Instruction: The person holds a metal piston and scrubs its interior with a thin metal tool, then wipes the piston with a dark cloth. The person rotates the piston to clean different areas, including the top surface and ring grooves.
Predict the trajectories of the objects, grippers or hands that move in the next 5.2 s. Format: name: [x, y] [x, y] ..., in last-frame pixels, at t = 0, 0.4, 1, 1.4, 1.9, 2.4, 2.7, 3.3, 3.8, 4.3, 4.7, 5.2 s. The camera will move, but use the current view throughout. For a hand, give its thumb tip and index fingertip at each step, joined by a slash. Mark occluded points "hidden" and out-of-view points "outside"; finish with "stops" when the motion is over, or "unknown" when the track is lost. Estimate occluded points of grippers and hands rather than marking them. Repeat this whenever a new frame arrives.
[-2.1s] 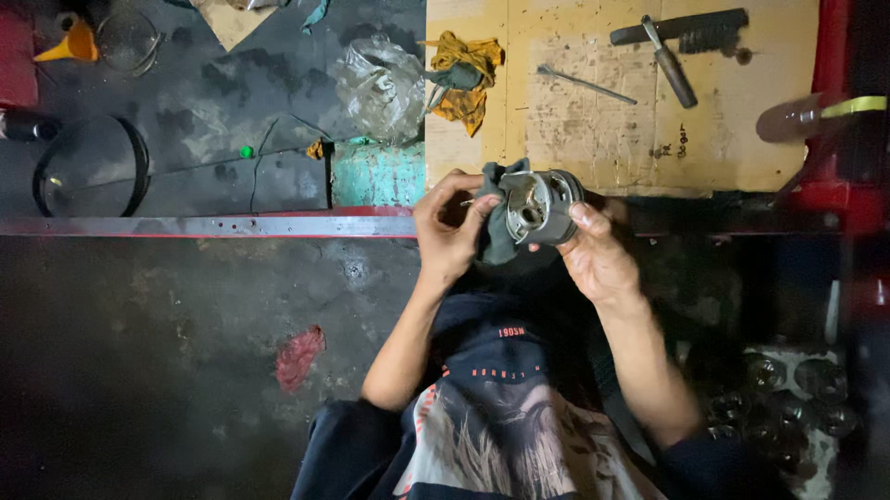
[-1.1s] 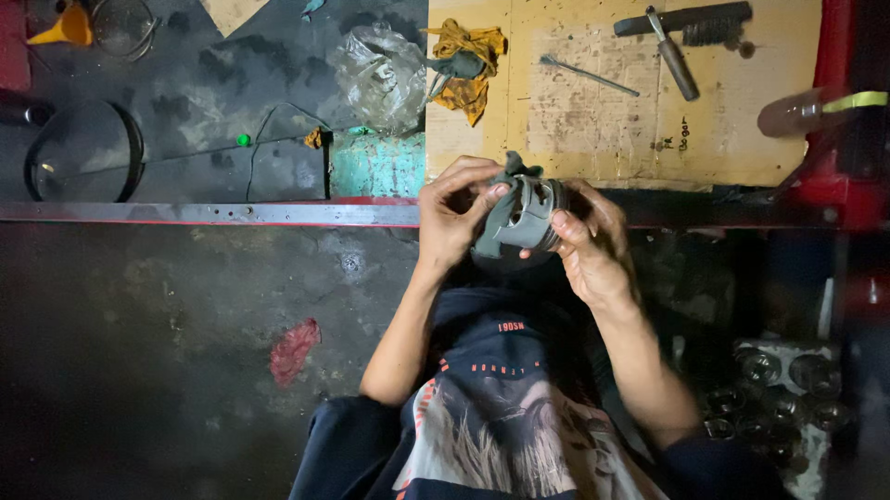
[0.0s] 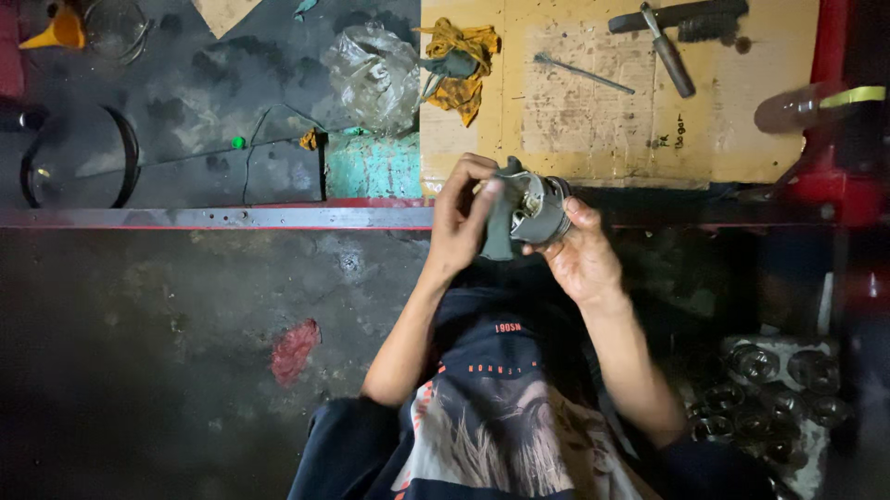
metal piston: [537, 208] [556, 186] [564, 186] [582, 210] [576, 222] [568, 230] [570, 228] [562, 238] [561, 243] [555, 251] [551, 242] [577, 231]
dark grey-green cloth: [499, 211] [453, 202] [461, 187] [459, 211] [489, 215] [499, 224] [504, 242] [505, 255] [505, 246] [499, 255] [498, 248] [491, 213]
left hand: [499, 183]/[496, 186] [441, 161]/[435, 187] [472, 201]/[457, 156] [463, 184]/[457, 194] [486, 210]/[474, 192] [490, 223]/[488, 199] [495, 254]/[511, 231] [519, 262]/[527, 241] [508, 266]/[539, 245] [512, 270]/[532, 261] [503, 260]/[525, 247] [487, 216]/[470, 190]
right hand: [576, 201]/[541, 191] [605, 178]/[563, 168] [605, 195]/[571, 176] [612, 236]/[600, 168] [603, 254]/[596, 177] [589, 260]/[584, 185] [590, 258]/[588, 183] [585, 267]/[582, 190] [581, 274]/[581, 201] [583, 280]/[568, 206] [580, 274]/[566, 200] [600, 263]/[600, 189]

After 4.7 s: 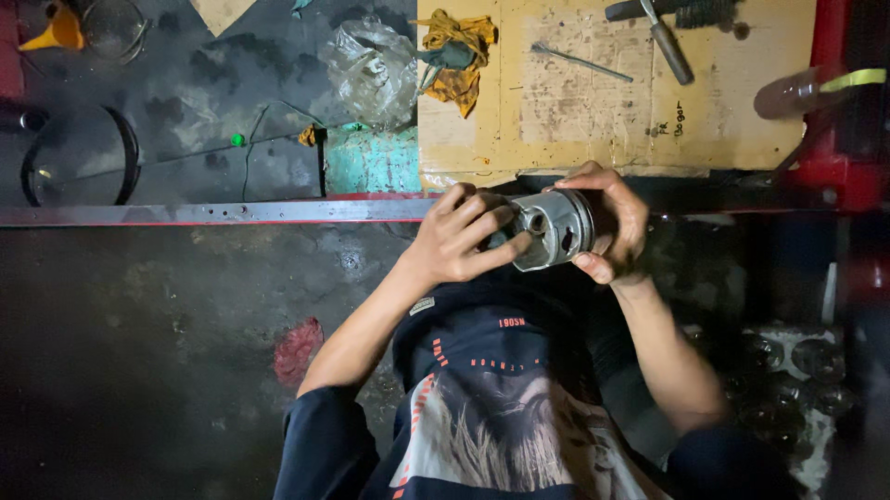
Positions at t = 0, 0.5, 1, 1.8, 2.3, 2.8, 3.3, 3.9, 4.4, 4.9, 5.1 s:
metal piston: [551, 229] [578, 217] [565, 222] [579, 212] [568, 207] [560, 204] [538, 209] [535, 208] [543, 211] [567, 220] [561, 215]
dark grey-green cloth: [498, 236] [490, 202] [506, 223] [481, 193] [505, 212] [521, 217] [505, 214] [496, 213] [499, 208] [476, 218] [484, 230]
left hand: [503, 249]/[525, 235] [487, 206]/[470, 178] [513, 254]/[534, 231] [499, 206]/[495, 194] [509, 230]/[506, 212] [504, 247]/[547, 219] [500, 240]/[522, 226] [487, 243]/[511, 228] [500, 236]/[516, 221] [489, 221]/[482, 204] [500, 224]/[498, 207]
right hand: [581, 259]/[566, 187] [601, 248]/[599, 175] [587, 252]/[588, 180] [599, 243]/[602, 171] [589, 236]/[587, 167] [583, 233]/[577, 164] [555, 235]/[550, 173] [555, 233]/[545, 170] [562, 239]/[562, 174] [596, 242]/[580, 174] [588, 239]/[576, 172]

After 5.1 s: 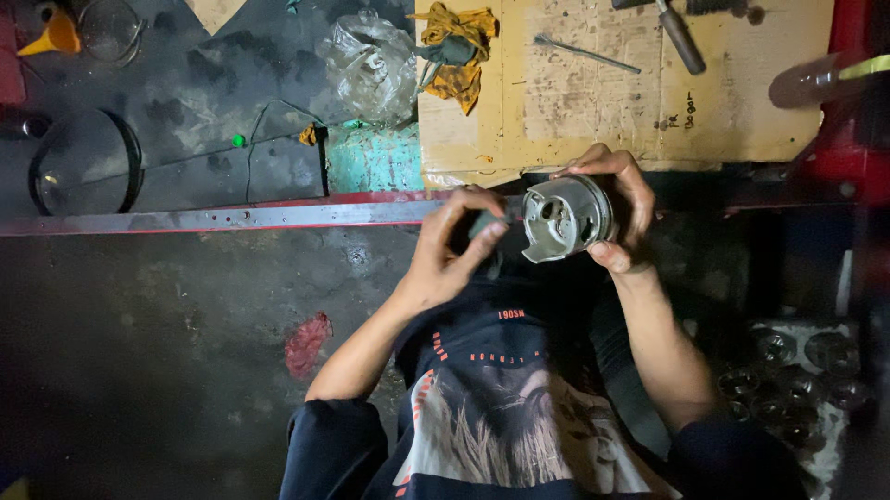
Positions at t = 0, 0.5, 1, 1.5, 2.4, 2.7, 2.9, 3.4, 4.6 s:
metal piston: [566, 218] [551, 218] [550, 209] [540, 198] [523, 209] [531, 209] [535, 205] [531, 205] [527, 202]
dark grey-green cloth: [488, 235] [498, 228] [505, 208] [502, 198] [495, 210] [501, 209] [505, 206] [498, 206] [496, 204]
left hand: [504, 227]/[501, 211] [521, 242]/[522, 222] [527, 213]/[508, 187] [516, 197]/[510, 188] [510, 220]/[498, 201] [521, 216]/[518, 195] [520, 211]/[518, 197] [509, 208]/[512, 193] [517, 211]/[504, 199]
right hand: [594, 243]/[581, 173] [563, 254]/[574, 181] [553, 244]/[578, 175] [536, 226]/[560, 167] [528, 236]/[547, 180] [535, 239]/[556, 181] [536, 235]/[559, 178] [532, 234]/[557, 179] [528, 230]/[551, 174]

